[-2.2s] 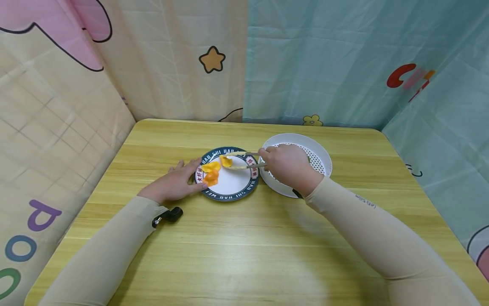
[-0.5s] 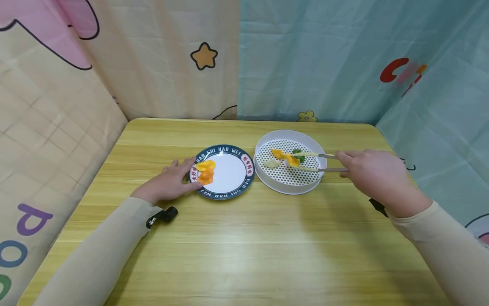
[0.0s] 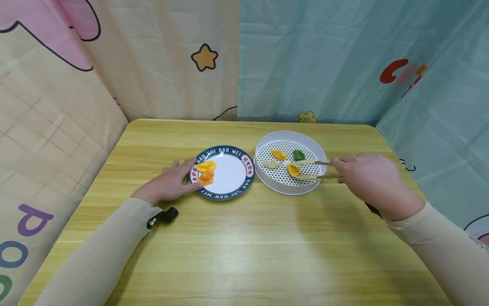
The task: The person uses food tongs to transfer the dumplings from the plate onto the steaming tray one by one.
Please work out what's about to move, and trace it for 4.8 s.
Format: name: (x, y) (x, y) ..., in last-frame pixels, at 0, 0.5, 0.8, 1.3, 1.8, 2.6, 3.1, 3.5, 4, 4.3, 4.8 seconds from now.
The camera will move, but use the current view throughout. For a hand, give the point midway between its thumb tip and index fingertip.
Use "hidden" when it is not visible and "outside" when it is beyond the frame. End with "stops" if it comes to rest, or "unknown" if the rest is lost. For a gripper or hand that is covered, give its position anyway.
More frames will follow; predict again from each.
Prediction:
metal tongs with pale yellow tips: (320, 170) (320, 172) (321, 171) (311, 162) (270, 160) (238, 176) (235, 173) (234, 169) (235, 171) stops
right hand: (340, 178) (337, 179) (337, 179) (327, 169) (287, 169) (249, 176) (246, 172) (244, 170) (246, 171) (252, 171) (252, 174)

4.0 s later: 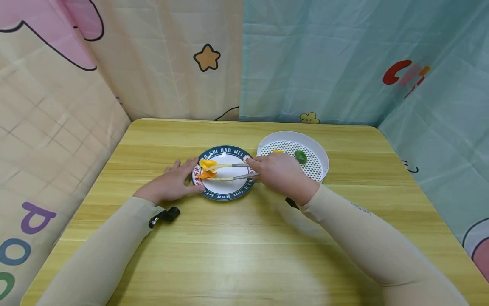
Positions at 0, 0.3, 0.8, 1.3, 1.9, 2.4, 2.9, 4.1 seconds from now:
metal tongs with pale yellow tips: (237, 172) (241, 170) (240, 170) (249, 166) (306, 147) (310, 150) (309, 150) (239, 167)
orange dumpling: (207, 175) (213, 172) (213, 172) (218, 166) (280, 138) (285, 143) stops
right hand: (248, 172) (254, 172) (254, 175) (264, 172) (321, 160) (323, 160) (323, 157) (249, 170)

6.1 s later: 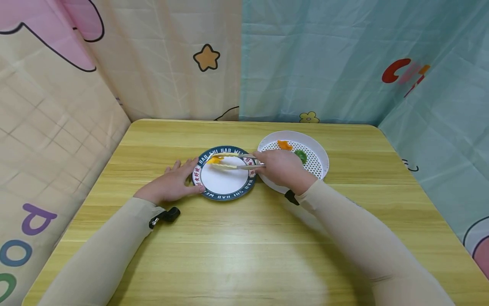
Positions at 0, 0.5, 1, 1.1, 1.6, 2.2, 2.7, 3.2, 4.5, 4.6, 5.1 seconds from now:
metal tongs with pale yellow tips: (243, 162) (267, 152) (308, 152) (313, 153) (328, 152) (327, 150) (324, 145) (323, 144) (251, 166) (247, 170) (237, 175)
yellow dumpling: (215, 160) (239, 148) (279, 145) (284, 143) (301, 144) (304, 142) (302, 143) stops
right hand: (252, 166) (281, 160) (321, 162) (328, 164) (341, 162) (341, 162) (339, 157) (338, 156) (266, 177) (261, 179) (250, 184)

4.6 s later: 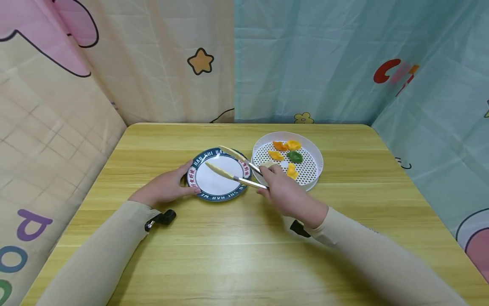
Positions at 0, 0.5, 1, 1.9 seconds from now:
metal tongs with pale yellow tips: (242, 171) (232, 177) stops
right hand: (256, 180) (246, 185) (246, 186) (251, 195)

